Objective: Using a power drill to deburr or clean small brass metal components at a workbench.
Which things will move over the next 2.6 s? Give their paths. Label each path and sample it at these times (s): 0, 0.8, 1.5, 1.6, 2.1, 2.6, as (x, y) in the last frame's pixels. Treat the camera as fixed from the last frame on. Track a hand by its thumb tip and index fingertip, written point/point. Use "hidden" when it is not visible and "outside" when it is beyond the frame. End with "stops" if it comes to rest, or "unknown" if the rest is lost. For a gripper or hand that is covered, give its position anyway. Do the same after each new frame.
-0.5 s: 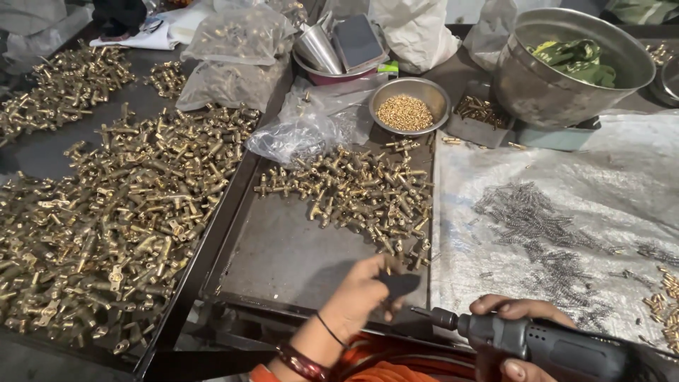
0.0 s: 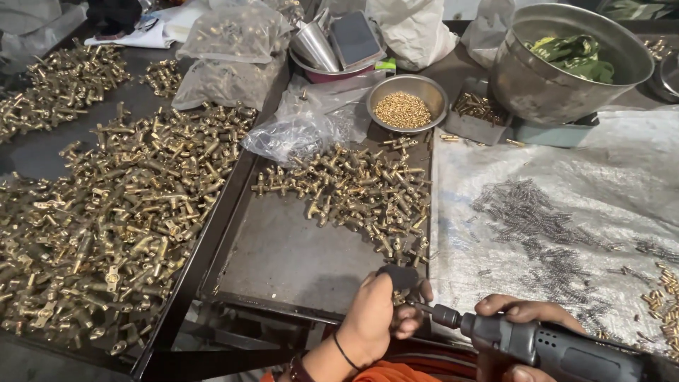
black and grey power drill: (534, 345) (491, 371) (497, 373) (504, 371) (521, 370) (532, 362)
left hand: (408, 273)/(425, 296) (411, 280)/(429, 294) (417, 285)/(432, 307) (413, 277)/(429, 304) (413, 274)/(434, 296) (400, 295)/(428, 286)
right hand: (512, 361)/(512, 312) outside/(495, 373) outside/(500, 372) outside/(506, 365) (537, 363)/(513, 352) (547, 359)/(519, 334)

